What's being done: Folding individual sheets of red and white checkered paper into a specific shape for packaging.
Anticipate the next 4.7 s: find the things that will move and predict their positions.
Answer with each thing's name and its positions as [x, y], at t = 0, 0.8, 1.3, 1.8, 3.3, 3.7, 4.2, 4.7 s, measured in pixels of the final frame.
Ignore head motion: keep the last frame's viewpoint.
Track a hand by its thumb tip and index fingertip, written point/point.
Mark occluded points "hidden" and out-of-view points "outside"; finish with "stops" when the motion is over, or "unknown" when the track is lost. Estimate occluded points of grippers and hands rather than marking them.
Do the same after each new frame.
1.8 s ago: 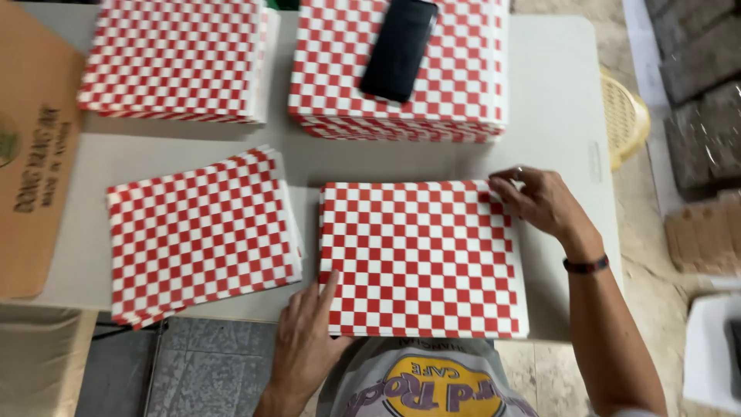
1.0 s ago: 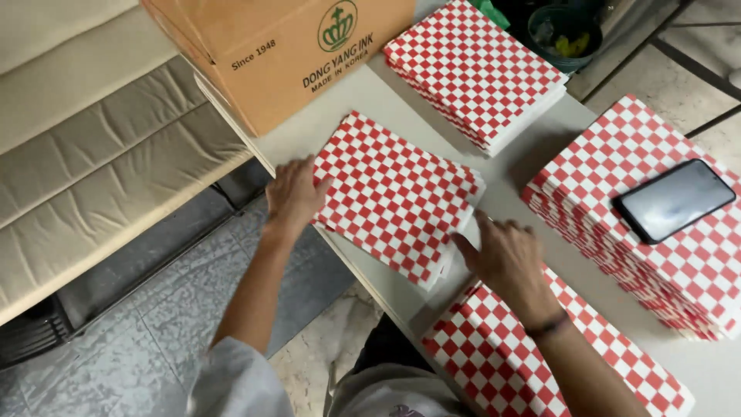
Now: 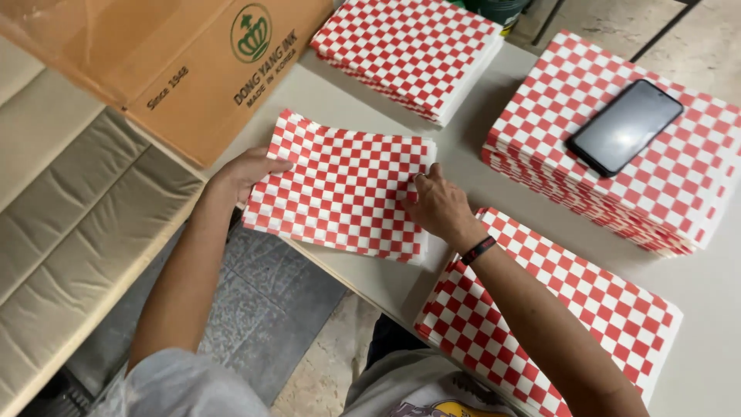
thin bundle of red and white checkered sheets: [342, 189] [580, 298] [585, 346] [603, 333] [578, 332] [593, 335] outside [645, 321]
left hand: [293, 167]/[291, 157] [478, 263]/[482, 250] [489, 294]/[500, 268] [536, 282]/[534, 282] [636, 297]/[671, 294] [655, 294]/[694, 291] [662, 273]/[686, 214] [525, 274]/[536, 262]
right hand: [405, 204]/[418, 190] [675, 381]/[669, 357] outside/[670, 383] [668, 381]/[653, 396] [670, 390]/[657, 368] [661, 400]/[656, 376] outside [711, 376]/[729, 357]

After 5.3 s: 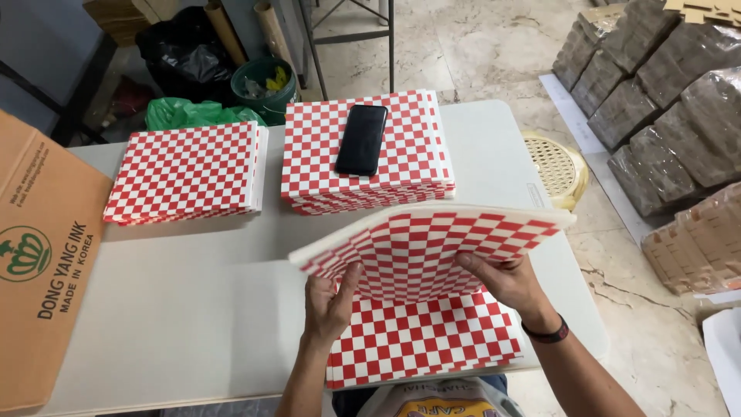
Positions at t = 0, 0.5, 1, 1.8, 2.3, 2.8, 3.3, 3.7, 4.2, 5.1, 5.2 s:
thin bundle of red and white checkered sheets: [419, 251] [428, 268] [424, 303] [419, 307] [409, 305] [406, 312] [400, 318] [383, 313] [244, 310] [200, 319] [200, 319]
stack of red and white checkered sheets: [419, 324] [419, 324] [419, 324] [419, 324] [419, 324] [419, 324] [419, 324] [419, 324] [419, 324] [412, 266] [413, 268]
left hand: [355, 267]/[365, 273] [378, 226]/[390, 223] [395, 255]/[402, 227] [336, 298]/[313, 276] [399, 249]/[415, 244] [385, 247]/[400, 255] [386, 257]/[399, 271] [362, 249]/[378, 257] [229, 258]/[229, 267] [349, 310]/[312, 285] [350, 317]/[313, 286]
right hand: [464, 260]/[457, 233] [642, 248]/[506, 261] [482, 292]/[482, 308] [497, 284]/[490, 292] [493, 262]/[491, 298] [486, 284]/[477, 274] [473, 261]/[468, 211] [480, 251]/[470, 218] [481, 262]/[493, 256] [490, 239]/[488, 237] [486, 237]/[486, 234]

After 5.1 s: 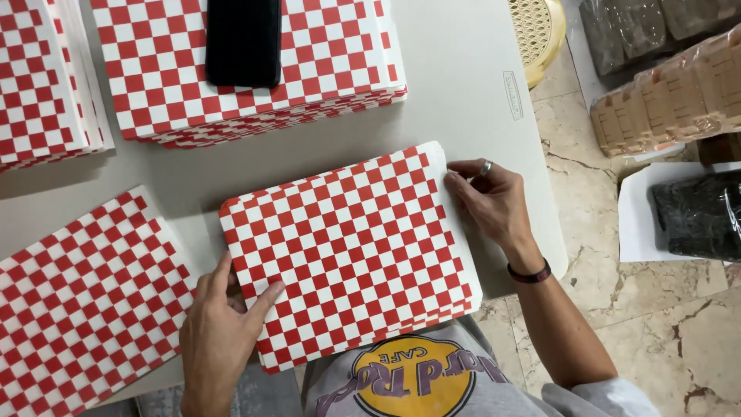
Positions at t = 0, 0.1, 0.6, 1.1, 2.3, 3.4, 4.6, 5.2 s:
thin bundle of red and white checkered sheets: [87, 307] [87, 307] [87, 307] [87, 307] [87, 307] [87, 307] [87, 307] [101, 317]
stack of red and white checkered sheets: [350, 255] [352, 255] [358, 258] [364, 262] [349, 270] [353, 261] [363, 250] [363, 250]
left hand: [277, 289]/[223, 256] [280, 295]/[224, 257] [265, 291]/[244, 278] [247, 292]/[244, 275] [239, 276]/[219, 239] [252, 250]/[200, 207] [22, 296]/outside [24, 394]/[19, 396]
right hand: [452, 177]/[449, 170] [448, 174]/[447, 165] [448, 174]/[446, 145] [441, 167]/[427, 143] [427, 172]/[439, 183] [437, 166]/[421, 152] [390, 182]/[376, 155] [156, 255]/[167, 240]

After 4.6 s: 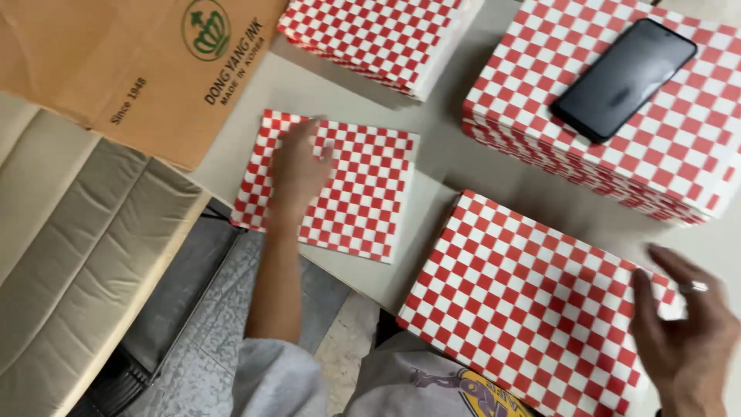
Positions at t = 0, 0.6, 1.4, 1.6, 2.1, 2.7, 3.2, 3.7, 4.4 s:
thin bundle of red and white checkered sheets: [328, 185] [330, 192] [284, 205] [344, 205] [556, 320] [555, 321] [554, 311] [566, 311] [553, 320]
left hand: [332, 148]/[322, 121] [262, 198]/[254, 196] unknown
right hand: [639, 277]/[655, 249] [394, 183]/[404, 179] [410, 153]/[420, 130] [530, 230]/[507, 228] [660, 363]/[639, 354] [687, 354]/[658, 359] [712, 341]/[673, 298] outside [698, 325]/[664, 316]

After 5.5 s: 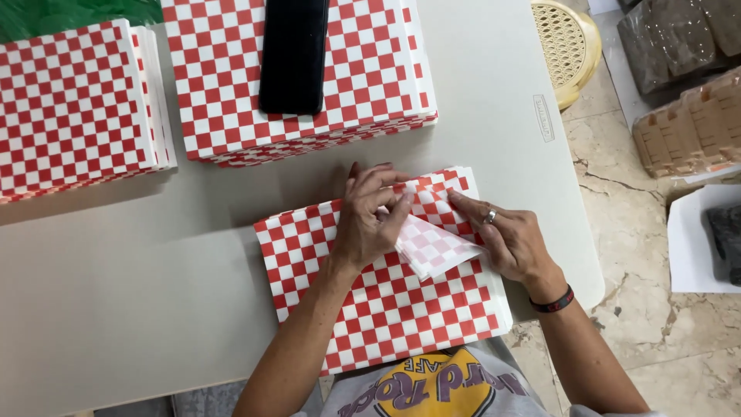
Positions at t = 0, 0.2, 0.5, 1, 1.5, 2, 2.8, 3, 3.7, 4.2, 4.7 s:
left hand: [412, 199]/[394, 224] [416, 202]/[392, 223] [402, 195]/[397, 222] [409, 195]/[398, 203] [420, 202]/[397, 222] [418, 203]/[398, 219] [415, 212]/[403, 207] [412, 206]/[409, 188] [396, 205]/[415, 226] [411, 196]/[413, 217] [410, 202]/[416, 208]
right hand: [485, 230]/[451, 199] [504, 241]/[463, 195] [495, 220]/[462, 180] [518, 220]/[484, 179] [495, 227]/[469, 181] [487, 240]/[448, 201] [485, 194]/[488, 166] [469, 213]/[471, 174] [482, 218]/[458, 204] [469, 229]/[443, 212] [468, 242]/[494, 161]

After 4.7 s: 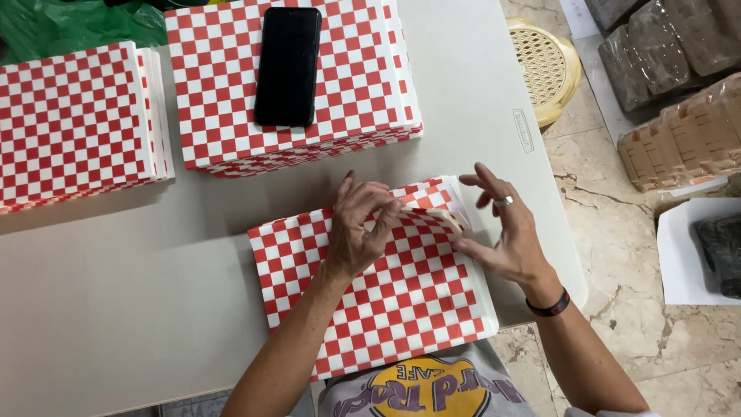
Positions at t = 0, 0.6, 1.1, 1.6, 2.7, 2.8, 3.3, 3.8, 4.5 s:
left hand: [398, 204]/[405, 211] [295, 293]/[239, 264] [332, 276]/[281, 231] [393, 217]/[398, 220] [403, 215]/[399, 193] [402, 217]/[400, 193] [397, 200]/[389, 231] [410, 214]/[392, 222] [410, 210]/[392, 228]
right hand: [454, 242]/[476, 165] [449, 213]/[453, 189] [453, 225]/[439, 219] [461, 234]/[441, 209] [473, 214]/[463, 186] [461, 210]/[463, 179] [478, 246]/[436, 231] [462, 226]/[434, 198] [465, 222]/[443, 186]

